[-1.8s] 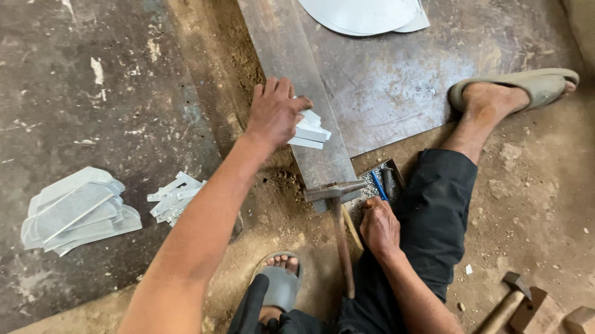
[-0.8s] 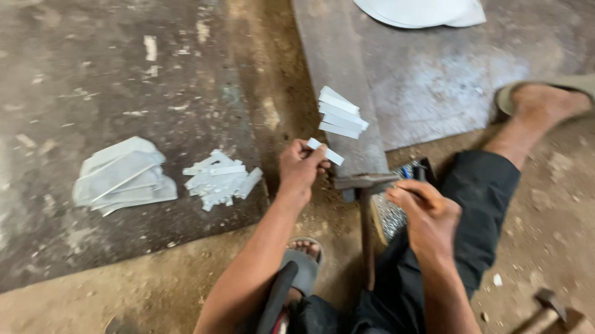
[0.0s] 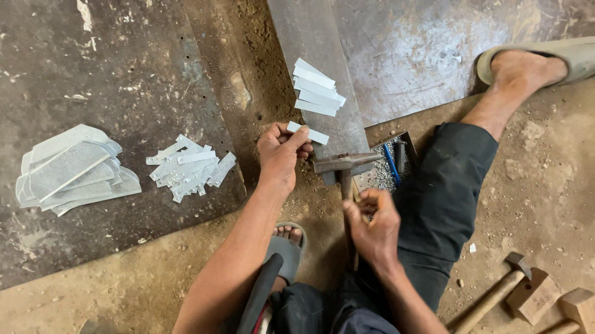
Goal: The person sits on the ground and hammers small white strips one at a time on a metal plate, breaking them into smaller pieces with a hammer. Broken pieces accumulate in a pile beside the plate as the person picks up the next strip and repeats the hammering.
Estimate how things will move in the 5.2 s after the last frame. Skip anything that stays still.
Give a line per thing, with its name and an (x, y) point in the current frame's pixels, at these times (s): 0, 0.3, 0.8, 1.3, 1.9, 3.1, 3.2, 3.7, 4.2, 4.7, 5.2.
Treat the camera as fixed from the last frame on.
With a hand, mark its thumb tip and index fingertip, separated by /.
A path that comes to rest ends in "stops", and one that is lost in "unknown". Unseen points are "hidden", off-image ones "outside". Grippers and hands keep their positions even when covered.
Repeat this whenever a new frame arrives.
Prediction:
cross-peen hammer with wooden handle: (348, 193) (359, 192) (355, 170) (361, 178) (440, 223) (362, 199) stops
small white strip: (315, 71) (315, 71) (315, 71) (315, 71) (315, 71) (315, 71) (315, 71) (317, 75) (317, 81) (299, 127) (306, 133)
left hand: (305, 128)/(297, 131) (306, 130)/(299, 133) (309, 128)/(299, 132) (307, 129)/(299, 133) (307, 131)/(297, 136) (239, 131)/(233, 114) (276, 107)/(276, 94) (314, 86)/(319, 77) (330, 81)/(334, 58) (295, 122)/(290, 126) (301, 127)/(296, 131)
right hand: (348, 202)/(361, 196) (360, 224)/(362, 233) (368, 200)/(368, 221) (366, 203)/(365, 217) (409, 230)/(380, 234) (372, 170)/(371, 171) (375, 167)/(376, 169) (383, 185)/(381, 180) (382, 188)/(383, 183) (329, 141)/(327, 138) (350, 196)/(366, 190)

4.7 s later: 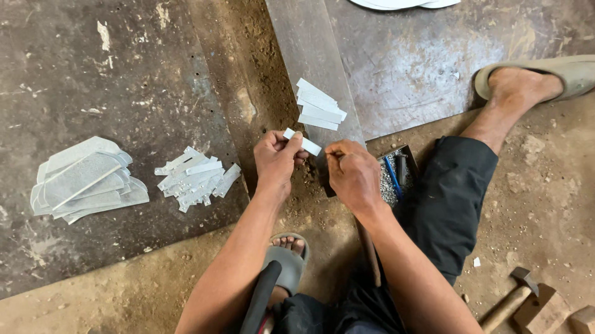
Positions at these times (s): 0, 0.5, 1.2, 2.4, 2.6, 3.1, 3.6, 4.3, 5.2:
cross-peen hammer with wooden handle: (363, 227) (363, 227) (362, 187) (359, 199) (354, 205) stops
small white strip: (302, 141) (310, 147) (311, 144) (303, 145) (262, 148) (204, 146) stops
small white strip: (318, 91) (318, 91) (318, 91) (318, 91) (318, 91) (318, 91) (314, 92) (304, 111) (307, 141)
left hand: (299, 136)/(294, 140) (304, 141)/(299, 144) (307, 139)/(301, 143) (302, 139)/(294, 145) (266, 145)/(260, 139) (224, 159)/(213, 137) (318, 96)/(323, 84) (302, 122)/(301, 115) (301, 139)/(297, 140)
right hand: (331, 154)/(329, 151) (352, 208)/(368, 202) (373, 211)/(370, 225) (370, 216)/(361, 244) (368, 211)/(366, 209) (362, 184)/(365, 180) (370, 184)/(374, 180) (389, 196)/(390, 191) (361, 162)/(369, 158)

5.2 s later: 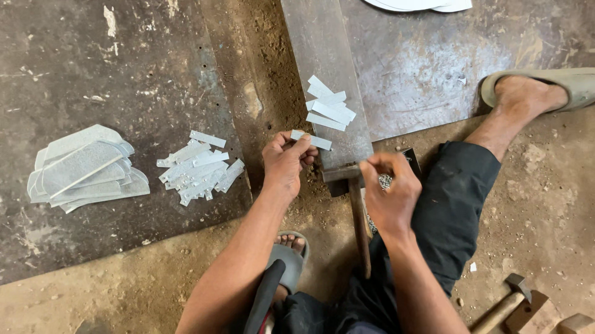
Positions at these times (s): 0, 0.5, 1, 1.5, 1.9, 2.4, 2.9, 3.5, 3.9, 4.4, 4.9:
cross-peen hammer with wooden handle: (357, 204) (369, 200) (359, 176) (371, 183) (383, 181) (374, 194) (355, 209) stops
small white strip: (311, 139) (316, 141) (316, 141) (316, 141) (315, 141) (314, 143) (208, 158) hidden hidden hidden hidden
small white strip: hidden hidden hidden hidden hidden hidden hidden (323, 101) (326, 96) (311, 113) (307, 136)
left hand: (306, 137)/(301, 137) (313, 137)/(308, 136) (315, 138)/(308, 139) (313, 139)/(305, 141) (313, 137)/(304, 141) (313, 141)/(303, 145) (212, 158)/(208, 136) (285, 125)/(286, 111) (334, 105)/(338, 92) (312, 106)/(310, 106) (301, 132)/(295, 133)
right hand: (366, 163)/(374, 159) (371, 230)/(370, 243) (366, 208)/(375, 233) (379, 208)/(375, 226) (398, 212)/(377, 229) (381, 214)/(369, 239) (377, 192)/(379, 187) (369, 183)/(371, 184) (385, 193)/(380, 206) (390, 198)/(390, 195) (338, 146)/(335, 144)

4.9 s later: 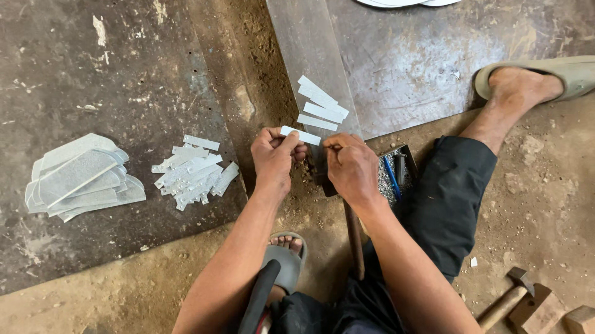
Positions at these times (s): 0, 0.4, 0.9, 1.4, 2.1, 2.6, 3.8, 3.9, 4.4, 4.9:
cross-peen hammer with wooden handle: (351, 212) (351, 212) (370, 187) (368, 185) (374, 183) (364, 186) (352, 206) stops
small white strip: (300, 135) (309, 139) (310, 138) (311, 139) (309, 140) (309, 140) (193, 149) stops
small white strip: (317, 122) (317, 122) (317, 122) (317, 122) (317, 122) (317, 122) (319, 126) (312, 130) (293, 150) (304, 141)
left hand: (294, 132)/(288, 133) (303, 136)/(296, 138) (305, 136)/(298, 136) (306, 137)/(298, 137) (305, 137)/(298, 138) (303, 141)/(294, 145) (318, 131)/(319, 126) (318, 130)/(322, 123) (289, 148)/(285, 146) (299, 137)/(293, 139)
right hand: (330, 145)/(328, 143) (354, 194)/(369, 194) (378, 216)/(374, 238) (376, 204)/(367, 204) (388, 206)/(362, 226) (368, 207)/(368, 232) (369, 206)/(366, 209) (368, 204)/(365, 209) (383, 194)/(380, 198) (347, 165)/(350, 161)

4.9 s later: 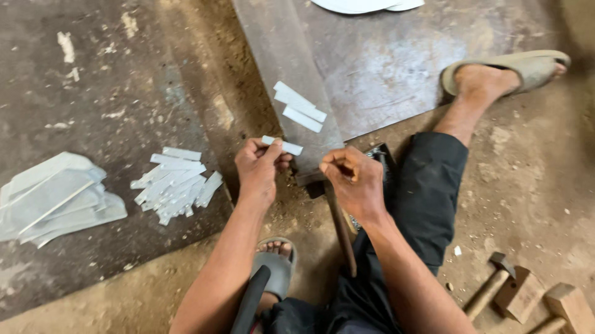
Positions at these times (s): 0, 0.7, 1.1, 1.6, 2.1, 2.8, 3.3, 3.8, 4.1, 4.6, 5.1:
cross-peen hammer with wooden handle: (336, 208) (336, 208) (351, 194) (340, 180) (333, 173) (340, 177) (332, 210) stops
small white strip: (283, 146) (290, 147) (290, 146) (291, 147) (288, 145) (290, 146) (209, 158) hidden hidden hidden hidden
small white strip: (302, 119) (302, 119) (302, 119) (302, 119) (302, 119) (302, 119) (302, 119) (302, 119) (303, 122) (279, 135) (279, 142)
left hand: (278, 142)/(272, 144) (286, 143)/(280, 147) (288, 142)/(281, 145) (289, 145)/(282, 149) (288, 142)/(281, 147) (288, 143)/(279, 150) (217, 161)/(215, 151) (253, 147)/(252, 136) (303, 130)/(304, 121) (280, 134)/(276, 130) (277, 140)/(271, 143)
right hand: (326, 165)/(329, 161) (332, 214)/(347, 210) (356, 220)/(354, 244) (353, 204)/(349, 215) (344, 204)/(355, 226) (347, 198)/(352, 216) (363, 195)/(363, 190) (350, 181)/(353, 181) (362, 193)/(361, 190) (343, 183)/(344, 176) (313, 158)/(315, 150)

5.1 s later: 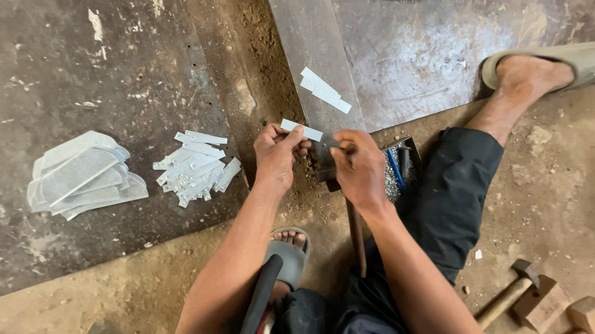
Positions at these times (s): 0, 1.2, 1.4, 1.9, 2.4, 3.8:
cross-peen hammer with wooden handle: (353, 209) (363, 172) (356, 167) (367, 181) (351, 169) (349, 199)
left hand: (299, 128)/(293, 131) (311, 131)/(301, 136) (309, 132)/(300, 137) (308, 131)/(298, 138) (309, 134)/(298, 140) (319, 108)/(333, 102)
right hand: (335, 149)/(339, 141) (372, 199)/(372, 214) (365, 201)/(373, 217) (377, 203)/(364, 240) (365, 197)/(367, 216) (376, 189)/(375, 191)

